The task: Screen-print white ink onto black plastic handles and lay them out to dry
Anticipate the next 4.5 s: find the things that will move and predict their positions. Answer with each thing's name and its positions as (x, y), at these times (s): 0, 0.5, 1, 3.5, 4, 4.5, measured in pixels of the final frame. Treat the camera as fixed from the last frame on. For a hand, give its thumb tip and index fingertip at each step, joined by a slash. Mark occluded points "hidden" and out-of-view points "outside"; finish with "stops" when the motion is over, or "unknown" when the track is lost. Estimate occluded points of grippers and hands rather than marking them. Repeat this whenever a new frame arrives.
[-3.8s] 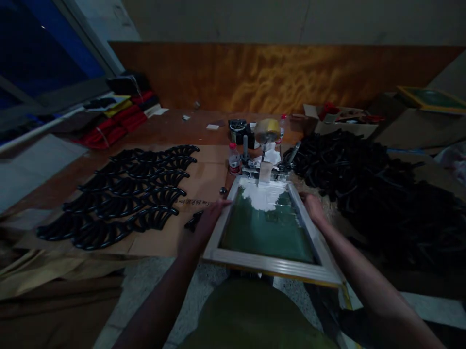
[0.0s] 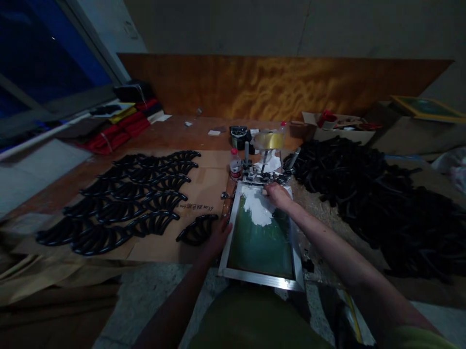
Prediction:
aluminium screen-printing frame with green mesh: (261, 234) (262, 234) (263, 235) (275, 210) (262, 233) (261, 235)
small wooden squeegee: (267, 191) (263, 219) (263, 199) (271, 173) (271, 191) (263, 213)
left hand: (233, 224)/(232, 217) (232, 224)/(232, 219) (232, 222)/(231, 216) (223, 192)/(232, 198) (234, 224)/(232, 217) (233, 223)/(232, 218)
right hand: (269, 195)/(266, 193) (269, 221)/(264, 220) (267, 205)/(260, 198) unknown

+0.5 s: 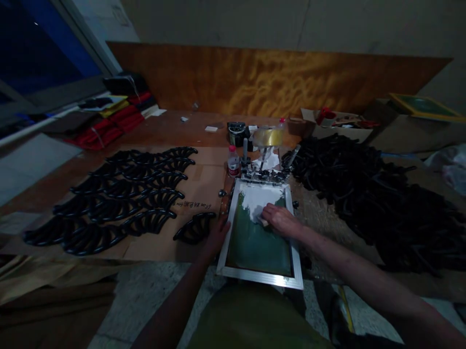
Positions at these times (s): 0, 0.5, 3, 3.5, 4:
aluminium screen-printing frame with green mesh: (260, 232) (261, 233) (274, 208) (260, 230) (260, 232)
small wooden squeegee: (262, 217) (262, 197) (271, 171) (270, 189) (262, 211)
left hand: (230, 222)/(230, 217) (230, 221)/(229, 214) (221, 190)/(230, 196) (232, 222)/(230, 215) (231, 221)/(230, 216)
right hand: (268, 219)/(263, 218) (265, 203)/(258, 196) unknown

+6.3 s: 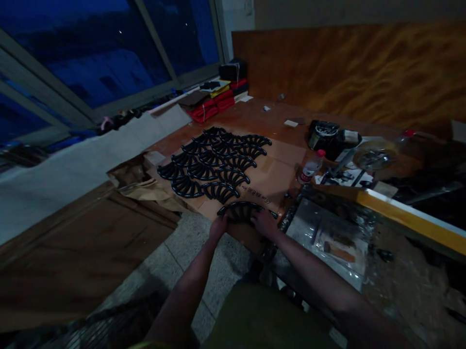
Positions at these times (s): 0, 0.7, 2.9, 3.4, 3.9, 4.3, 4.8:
aluminium screen-printing frame with green mesh: (411, 215) (411, 215) (411, 215) (411, 215) (411, 215) (411, 215) outside
nested bunch of black plastic handles: (241, 211) (243, 209) (283, 151) stops
black plastic handle: hidden hidden hidden hidden hidden (424, 283) (338, 242)

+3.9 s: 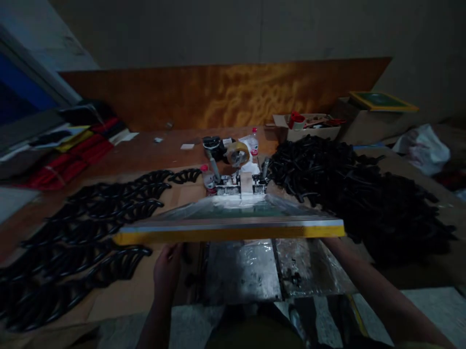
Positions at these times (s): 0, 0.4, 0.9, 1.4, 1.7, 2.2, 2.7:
aluminium screen-printing frame with green mesh: (237, 215) (237, 215) (242, 214) (239, 264) stops
small wooden squeegee: (246, 182) (246, 182) (246, 182) (246, 182) (246, 198) (239, 230) (241, 242)
black plastic handle: hidden (297, 219) (244, 231) hidden hidden hidden hidden
left hand: (181, 246)/(182, 246) (178, 241)/(181, 239) (183, 215)/(185, 215) (189, 233)/(203, 232) (208, 250)/(208, 238) stops

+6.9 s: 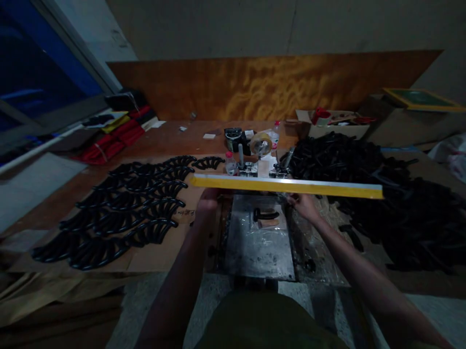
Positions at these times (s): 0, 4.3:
aluminium screen-printing frame with green mesh: (275, 185) (255, 194)
right hand: (288, 198)/(287, 194) (286, 218)/(283, 215)

